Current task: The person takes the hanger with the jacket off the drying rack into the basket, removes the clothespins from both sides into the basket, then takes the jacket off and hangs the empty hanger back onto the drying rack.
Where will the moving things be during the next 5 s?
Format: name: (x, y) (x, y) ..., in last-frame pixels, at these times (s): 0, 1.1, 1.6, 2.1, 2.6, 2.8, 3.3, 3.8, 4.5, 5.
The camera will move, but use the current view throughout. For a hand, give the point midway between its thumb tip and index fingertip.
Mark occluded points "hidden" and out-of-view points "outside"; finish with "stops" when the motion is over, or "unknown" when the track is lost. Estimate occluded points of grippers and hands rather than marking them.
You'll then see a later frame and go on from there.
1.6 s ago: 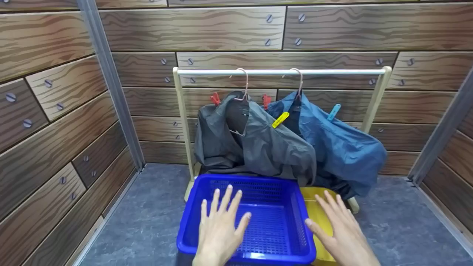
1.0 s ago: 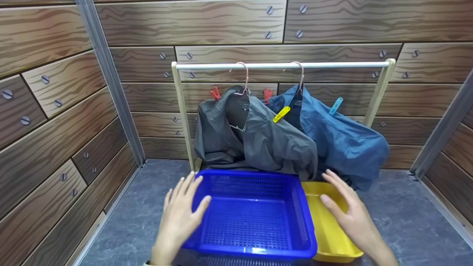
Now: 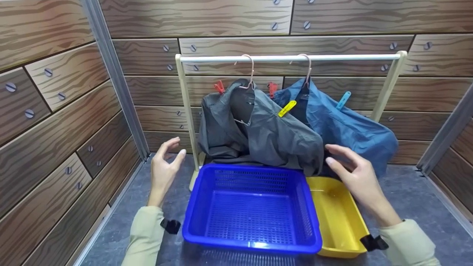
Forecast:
left hand: (191, 149) (192, 136) (194, 132) (196, 129) (198, 124) stops
right hand: (332, 156) (328, 142) (321, 137) (317, 136) (316, 136) (315, 135) (315, 132) (310, 132) (305, 130) (308, 127)

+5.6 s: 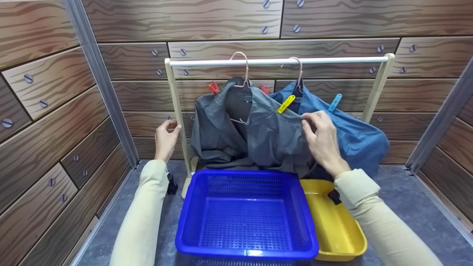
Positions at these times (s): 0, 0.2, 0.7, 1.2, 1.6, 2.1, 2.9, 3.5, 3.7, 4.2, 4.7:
gray jacket: (255, 132) (255, 131) (256, 129) (256, 138) (258, 143) (258, 146) (262, 149) (262, 150) (260, 152) (259, 154) (261, 159)
pink wire hanger: (246, 82) (246, 81) (246, 77) (247, 89) (250, 97) (250, 103) (250, 109) (246, 109) (243, 111) (241, 114) (243, 123)
yellow clothespin: (286, 104) (287, 102) (289, 99) (292, 110) (297, 117) (298, 122) (298, 125) (291, 126) (289, 127) (290, 127) (293, 137)
red clothespin: (214, 88) (213, 88) (213, 85) (209, 97) (211, 104) (210, 110) (209, 119) (202, 121) (200, 123) (198, 130) (198, 138)
left hand: (188, 129) (189, 128) (188, 129) (188, 130) (188, 130) (197, 124) (207, 134) (199, 137) (197, 140) (195, 147) (194, 155)
right hand: (306, 123) (308, 121) (310, 119) (316, 128) (320, 135) (321, 139) (321, 142) (322, 147) (322, 146) (324, 146) (328, 157)

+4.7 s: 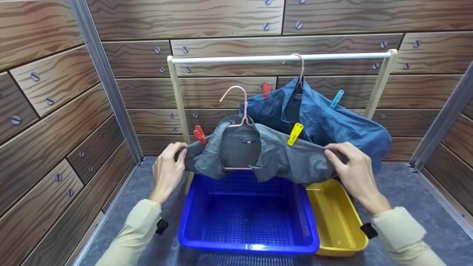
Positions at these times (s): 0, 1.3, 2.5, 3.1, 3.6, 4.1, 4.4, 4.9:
gray jacket: (262, 155) (259, 185) (259, 190) stops
pink wire hanger: (245, 120) (248, 157) (247, 166) (246, 167) (247, 167) stops
yellow clothespin: (295, 134) (294, 176) (295, 183) (296, 184) (297, 186) stops
red clothespin: (200, 134) (202, 169) (200, 180) (201, 180) (202, 181) stops
left hand: (196, 151) (197, 182) (195, 194) (198, 193) (198, 194) (199, 195) stops
right hand: (329, 153) (327, 193) (330, 201) (332, 201) (332, 202) (326, 195) (317, 186) (306, 189)

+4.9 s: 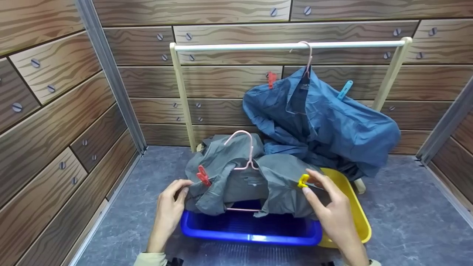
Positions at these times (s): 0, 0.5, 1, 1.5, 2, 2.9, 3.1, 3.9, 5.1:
yellow clothespin: (303, 181) (305, 184) (310, 183) (326, 183) (355, 195) (344, 229) stops
right hand: (311, 182) (310, 186) (320, 185) (334, 185) (359, 193) (355, 204) (352, 203) (329, 198) (223, 188)

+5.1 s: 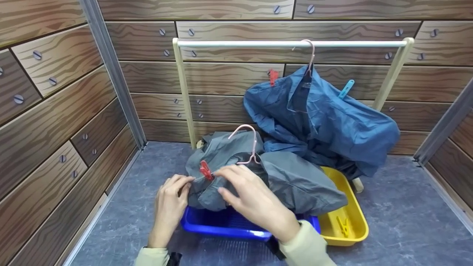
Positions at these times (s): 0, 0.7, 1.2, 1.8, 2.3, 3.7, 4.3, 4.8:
red clothespin: (206, 171) (205, 171) (206, 173) (208, 172) (206, 174) (275, 180) (326, 186) (356, 199)
right hand: (223, 184) (208, 173) (209, 178) (212, 172) (210, 178) (285, 182) (337, 188) (361, 197)

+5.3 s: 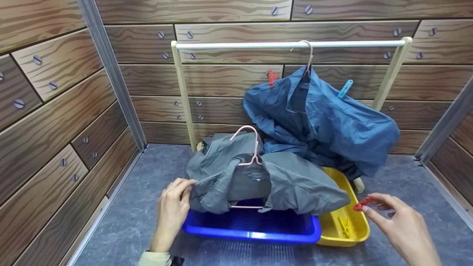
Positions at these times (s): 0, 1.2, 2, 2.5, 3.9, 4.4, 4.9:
pink wire hanger: (256, 156) (257, 156) (258, 159) (253, 163) (261, 170) (259, 171) (253, 167)
left hand: (203, 186) (203, 186) (206, 186) (211, 183) (224, 187) (221, 186) (217, 184)
right hand: (364, 203) (342, 190) (317, 184) (314, 183) (283, 188) (299, 186) (305, 183)

